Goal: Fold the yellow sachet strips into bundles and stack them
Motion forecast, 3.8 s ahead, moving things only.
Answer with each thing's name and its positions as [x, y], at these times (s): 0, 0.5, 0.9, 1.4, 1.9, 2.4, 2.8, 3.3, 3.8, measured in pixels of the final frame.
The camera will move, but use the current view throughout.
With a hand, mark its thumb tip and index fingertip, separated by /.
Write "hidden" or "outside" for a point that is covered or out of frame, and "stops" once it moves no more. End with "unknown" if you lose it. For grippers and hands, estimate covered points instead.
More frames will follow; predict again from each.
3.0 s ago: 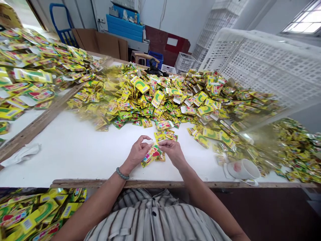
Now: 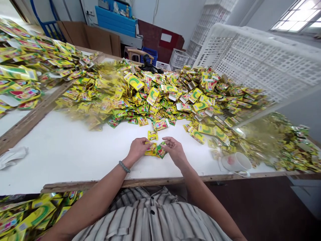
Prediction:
yellow printed packet box: [160, 125] [160, 125] [160, 125] [147, 135] [149, 139] [149, 142] [150, 142] [147, 143] [149, 145]
small green and yellow sachet bundle: [159, 150] [154, 146] [160, 136] [160, 134] [166, 133] [161, 132] hidden hidden hidden
left hand: [154, 144]/[150, 145] [156, 142]/[151, 141] [152, 136]/[147, 137] [150, 135]/[145, 129] [150, 136]/[148, 133] [153, 140]/[151, 136] [153, 140]/[150, 135] [151, 139]/[150, 136] [152, 138]/[150, 130]
right hand: [160, 145]/[162, 140] [157, 139]/[161, 137] [158, 133]/[158, 133] [157, 134]/[157, 133] [163, 132]/[163, 133] [159, 133]/[160, 131] [159, 135]/[159, 138] [152, 137]/[150, 143] [152, 138]/[152, 137]

